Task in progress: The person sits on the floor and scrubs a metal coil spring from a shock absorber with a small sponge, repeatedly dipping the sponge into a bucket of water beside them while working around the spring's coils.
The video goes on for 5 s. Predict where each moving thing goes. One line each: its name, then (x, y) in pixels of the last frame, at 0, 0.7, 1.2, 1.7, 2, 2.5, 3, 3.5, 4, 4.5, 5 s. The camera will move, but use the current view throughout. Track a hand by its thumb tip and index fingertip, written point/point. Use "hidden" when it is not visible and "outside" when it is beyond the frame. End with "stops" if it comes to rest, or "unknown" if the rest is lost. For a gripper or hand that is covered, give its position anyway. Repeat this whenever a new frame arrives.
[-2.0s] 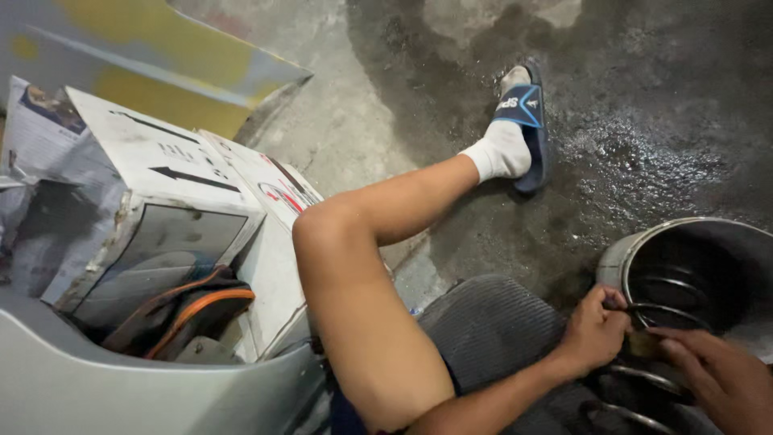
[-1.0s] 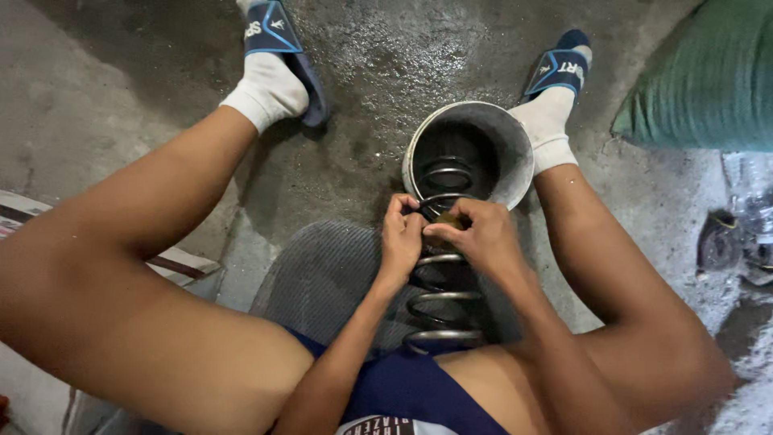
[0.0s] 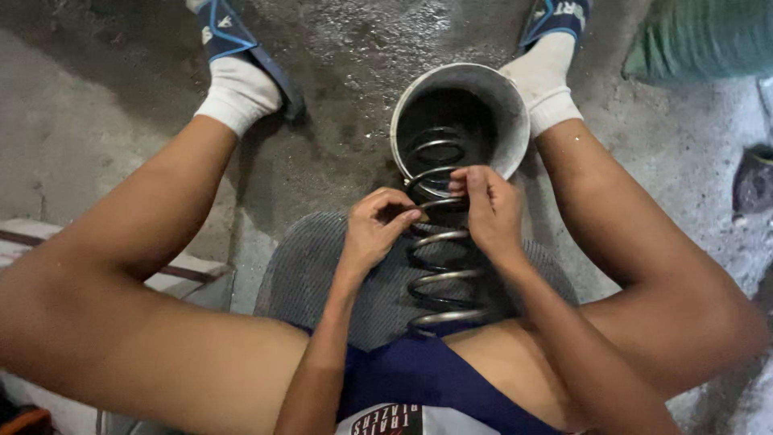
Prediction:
metal coil spring: (443, 232) (445, 235) (446, 232) (448, 238) (445, 242) (445, 242) (446, 237) (440, 235) (433, 233) (423, 234) (422, 232)
small yellow-green sponge: (419, 216) (418, 214) (424, 210) (448, 205) (454, 136) (458, 167) (462, 197) (450, 170) (426, 174) (433, 174) (440, 174)
left hand: (416, 213)/(411, 207) (419, 208)/(420, 203) (427, 203)/(429, 199) (452, 200)/(451, 195) (458, 132)/(459, 130) (474, 136)/(470, 127) (461, 188)/(466, 185) (448, 166)/(447, 154) (428, 171)/(423, 167) (450, 172)/(458, 164) (452, 175)/(438, 168)
right hand: (479, 164)/(461, 170) (475, 165)/(459, 172) (476, 166)/(462, 175) (486, 160)/(470, 168) (541, 135)/(512, 137) (612, 131)/(600, 133) (510, 217)/(512, 192) (492, 210)/(495, 186) (476, 189)/(477, 178) (476, 180)/(464, 160) (460, 177)/(454, 166)

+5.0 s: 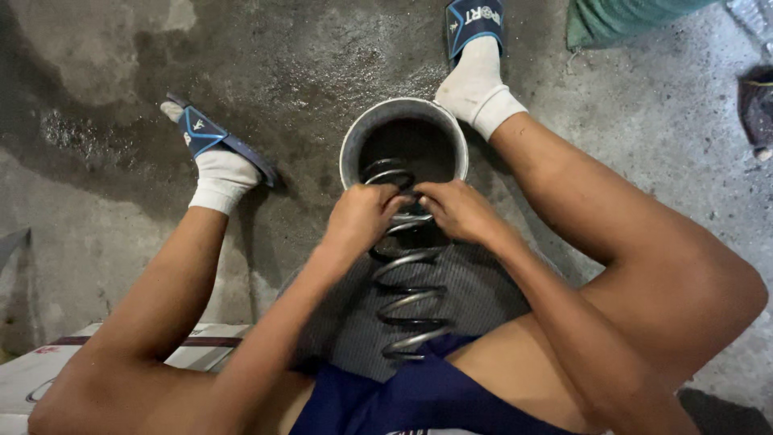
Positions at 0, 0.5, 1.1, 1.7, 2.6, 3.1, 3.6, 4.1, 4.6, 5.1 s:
small yellow-green sponge: (397, 204) (403, 202) (398, 204) (391, 205) (381, 211) (392, 182) (410, 209) (407, 212) (408, 209) (399, 207)
left hand: (407, 202)/(396, 198) (402, 202)/(398, 197) (407, 201)/(396, 196) (391, 204)/(389, 198) (378, 209)/(385, 197) (388, 183)/(389, 180) (382, 212)/(378, 206) (383, 220)/(372, 212) stops
right hand: (420, 201)/(414, 191) (420, 203)/(413, 192) (417, 206)/(413, 201) (422, 210)/(416, 201) (419, 207)/(413, 198) (412, 188)/(417, 184) (415, 198)/(413, 189) (400, 204)/(402, 196) (397, 201)/(398, 195) (403, 196)/(422, 188)

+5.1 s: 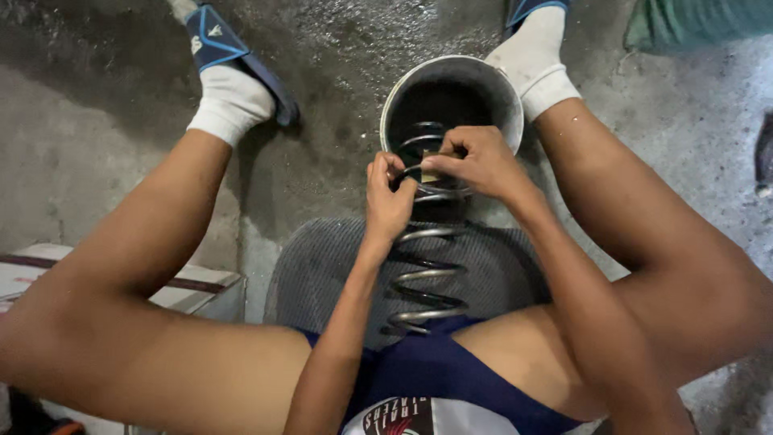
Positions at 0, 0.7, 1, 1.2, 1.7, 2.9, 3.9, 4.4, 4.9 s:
small yellow-green sponge: (430, 173) (442, 155) (443, 154) (447, 156) (443, 151) (433, 166) (464, 155) (451, 161) (442, 162)
right hand: (439, 161)/(458, 157) (430, 161)/(458, 152) (428, 159)/(454, 147) (426, 164)/(441, 158) (444, 160)/(442, 148) (432, 161)/(438, 151) (454, 151)/(447, 141) (437, 165)/(436, 155) (417, 166)/(422, 155)

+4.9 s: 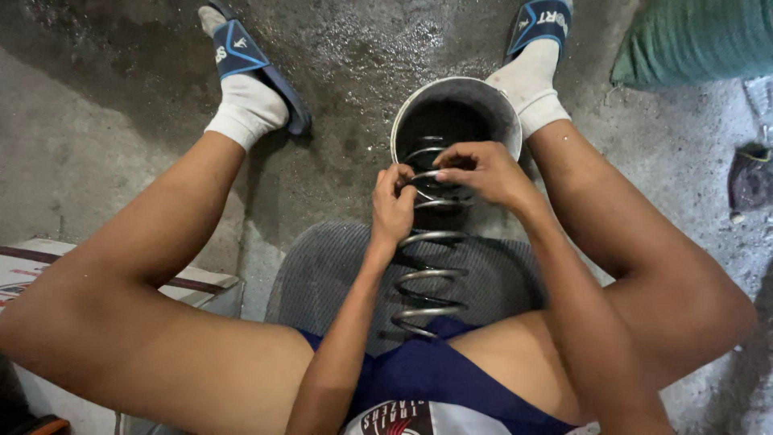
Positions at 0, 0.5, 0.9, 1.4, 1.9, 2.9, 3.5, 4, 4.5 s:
right hand: (425, 180)/(429, 170) (447, 148)/(447, 157) (451, 170)/(449, 164) (443, 171)/(446, 162) (433, 173)/(441, 163) (442, 158)/(447, 156) (466, 123)/(456, 119) (453, 135)/(448, 128) (458, 171)/(455, 160)

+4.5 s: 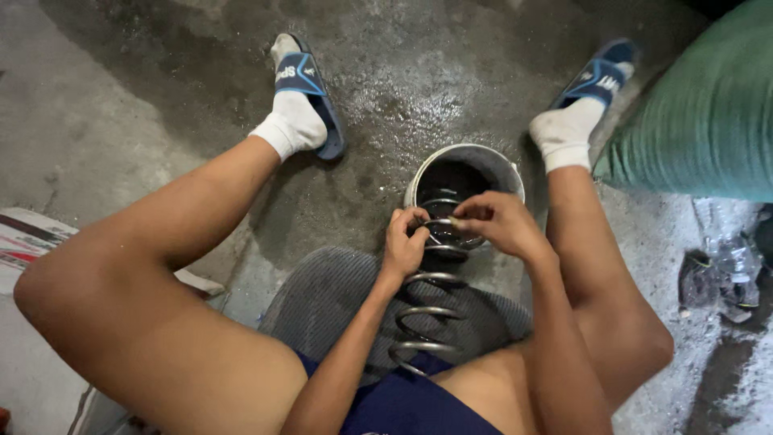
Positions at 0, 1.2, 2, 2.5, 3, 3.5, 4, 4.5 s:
small yellow-green sponge: (458, 226) (455, 236) (433, 227) (448, 229) (459, 225) (458, 229) (456, 233) (448, 231)
left hand: (423, 229)/(425, 220) (419, 232)/(421, 224) (432, 219)/(434, 211) (446, 228)/(438, 219) (466, 229)/(460, 224) (458, 232)/(453, 224) stops
right hand: (464, 229)/(462, 219) (456, 225)/(455, 214) (480, 219)/(475, 208) (467, 239)/(461, 228) stops

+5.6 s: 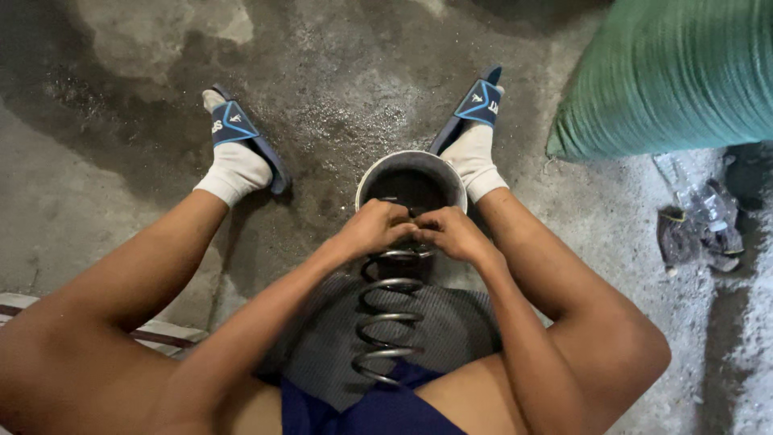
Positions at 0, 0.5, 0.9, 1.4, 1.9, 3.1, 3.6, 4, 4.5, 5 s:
small yellow-green sponge: hidden hidden (369, 233) (378, 239) (384, 233) hidden hidden hidden hidden (385, 243)
left hand: (411, 230)/(404, 224) (402, 226)/(396, 223) (373, 223)/(371, 224) (377, 230)/(376, 221) (382, 230)/(384, 221) (407, 234)/(403, 228) (425, 238)/(417, 233) (426, 236)/(421, 233) (364, 244)/(364, 238) (388, 235)/(388, 227)
right hand: (418, 235)/(417, 229) (415, 241)/(408, 220) (401, 258)/(384, 244) (388, 266)/(380, 256) (361, 316)/(369, 281) (366, 317)/(378, 289) (355, 318)/(372, 284) (356, 304)/(372, 285) (359, 304)/(371, 289) (354, 305)/(365, 289)

